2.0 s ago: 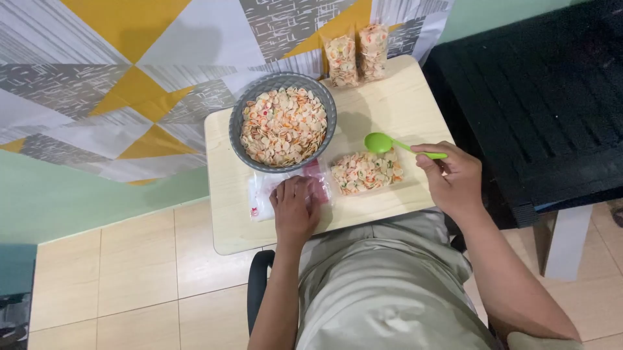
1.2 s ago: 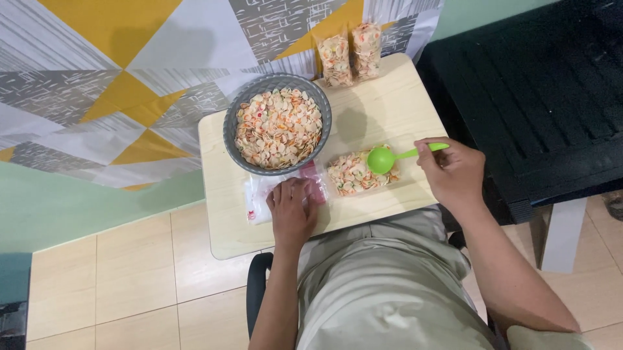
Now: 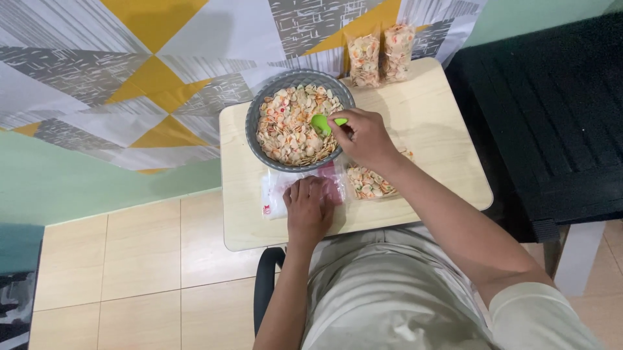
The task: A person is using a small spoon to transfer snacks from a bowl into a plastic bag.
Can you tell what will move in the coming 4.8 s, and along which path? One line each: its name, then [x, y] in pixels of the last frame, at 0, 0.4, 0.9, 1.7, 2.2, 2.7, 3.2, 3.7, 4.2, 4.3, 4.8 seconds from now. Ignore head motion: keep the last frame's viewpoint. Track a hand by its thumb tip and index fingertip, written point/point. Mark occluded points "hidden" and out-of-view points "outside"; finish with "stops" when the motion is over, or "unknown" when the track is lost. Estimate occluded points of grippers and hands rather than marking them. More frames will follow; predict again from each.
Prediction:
green plastic spoon: [329, 122] [345, 115] [359, 120] [394, 163] [418, 164] [403, 168] [412, 156] [344, 103] [293, 139] [298, 141] [330, 117]
right hand: [330, 122]/[326, 121] [363, 101]/[357, 103] [393, 100]/[385, 102] [410, 168]/[404, 160] [443, 157]/[437, 155] [427, 158]/[421, 158] [447, 140]/[439, 144] [350, 109]/[344, 101] [318, 154]/[302, 154] [329, 154]/[309, 154] [337, 114]/[330, 115]

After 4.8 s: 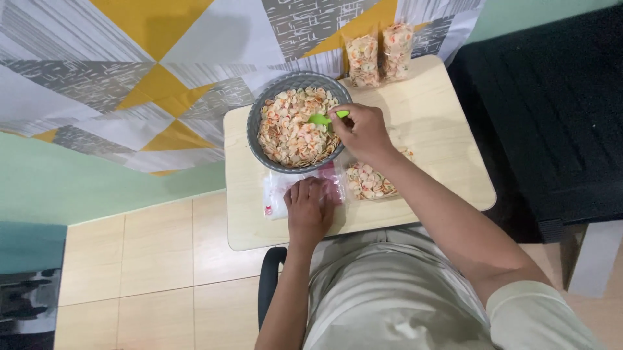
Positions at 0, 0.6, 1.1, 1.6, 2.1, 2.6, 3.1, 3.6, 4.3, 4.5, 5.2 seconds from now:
green plastic spoon: [328, 119] [348, 112] [384, 132] [393, 158] [426, 160] [405, 153] [349, 120] [334, 126] [354, 111] [356, 114] [357, 118]
right hand: [334, 116]/[328, 117] [365, 99]/[358, 101] [428, 110]/[419, 111] [412, 163]/[403, 161] [445, 156]/[438, 157] [429, 146]/[420, 147] [362, 120]/[352, 114] [337, 118]/[334, 118] [372, 101]/[366, 101] [381, 97]/[374, 98] [390, 95]/[381, 98]

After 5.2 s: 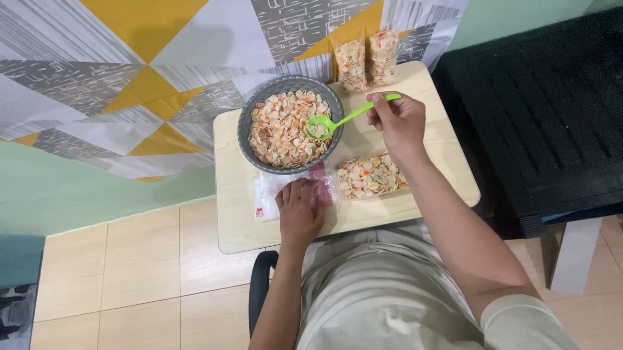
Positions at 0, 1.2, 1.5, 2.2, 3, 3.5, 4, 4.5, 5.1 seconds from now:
green plastic spoon: [346, 119] [410, 151] [380, 170] [402, 161] [379, 143] [336, 131] [320, 131] [335, 122] [338, 121]
right hand: [376, 96]/[368, 99] [444, 143]/[435, 142] [404, 167]/[398, 163] [432, 152]/[425, 153] [409, 144]/[402, 142] [352, 133]/[345, 129] [320, 131]/[317, 129] [353, 109]/[349, 108] [346, 117]/[344, 115]

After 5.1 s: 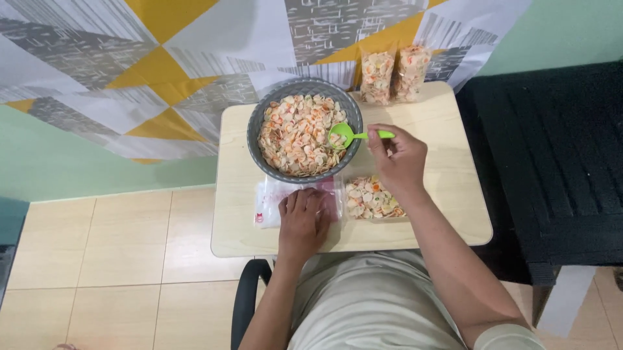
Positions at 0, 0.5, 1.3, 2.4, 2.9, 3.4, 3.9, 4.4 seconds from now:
green plastic spoon: [359, 135] [359, 133] [405, 186] [330, 144] [294, 131] [348, 120] [361, 122] [362, 129]
right hand: [369, 132]/[366, 129] [389, 123]/[382, 122] [423, 195]/[419, 189] [345, 135]/[339, 135] [314, 143]/[304, 142] [350, 116]/[349, 112] [382, 109]/[374, 110] [391, 108]/[384, 111]

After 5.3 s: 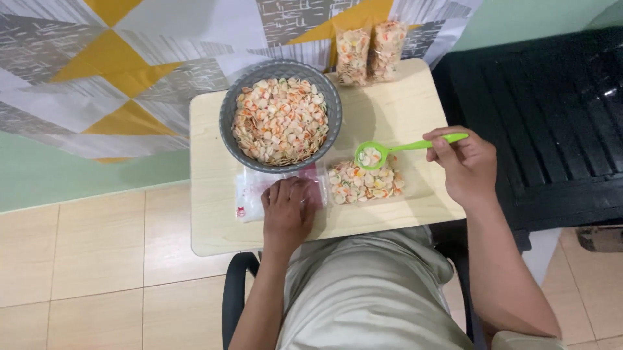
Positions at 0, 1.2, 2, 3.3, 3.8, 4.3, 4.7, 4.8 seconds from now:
green plastic spoon: [398, 149] [405, 163] [309, 131] [298, 124] [312, 120] [335, 108] [374, 136] [391, 150]
right hand: [436, 138]/[429, 138] [431, 153]/[423, 156] [318, 125]/[313, 121] [311, 137]/[300, 131] [318, 112]/[313, 112] [360, 89]/[353, 89] [414, 118]/[406, 119] [426, 139]/[418, 139]

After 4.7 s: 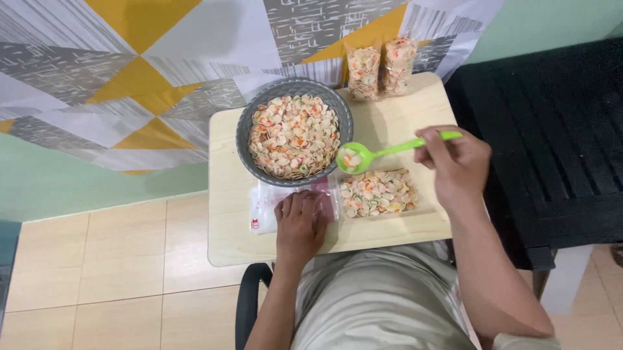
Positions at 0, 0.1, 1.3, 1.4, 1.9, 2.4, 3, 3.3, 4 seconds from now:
green plastic spoon: [386, 152] [403, 165] [328, 151] [323, 141] [310, 138] [331, 133] [350, 130] [396, 156] [400, 168]
right hand: [426, 133]/[417, 134] [438, 154]/[431, 154] [334, 149]/[328, 147] [331, 138]/[326, 135] [318, 145]/[312, 143] [343, 125]/[337, 126] [385, 108]/[375, 110] [438, 138]/[429, 139] [432, 175]/[422, 175]

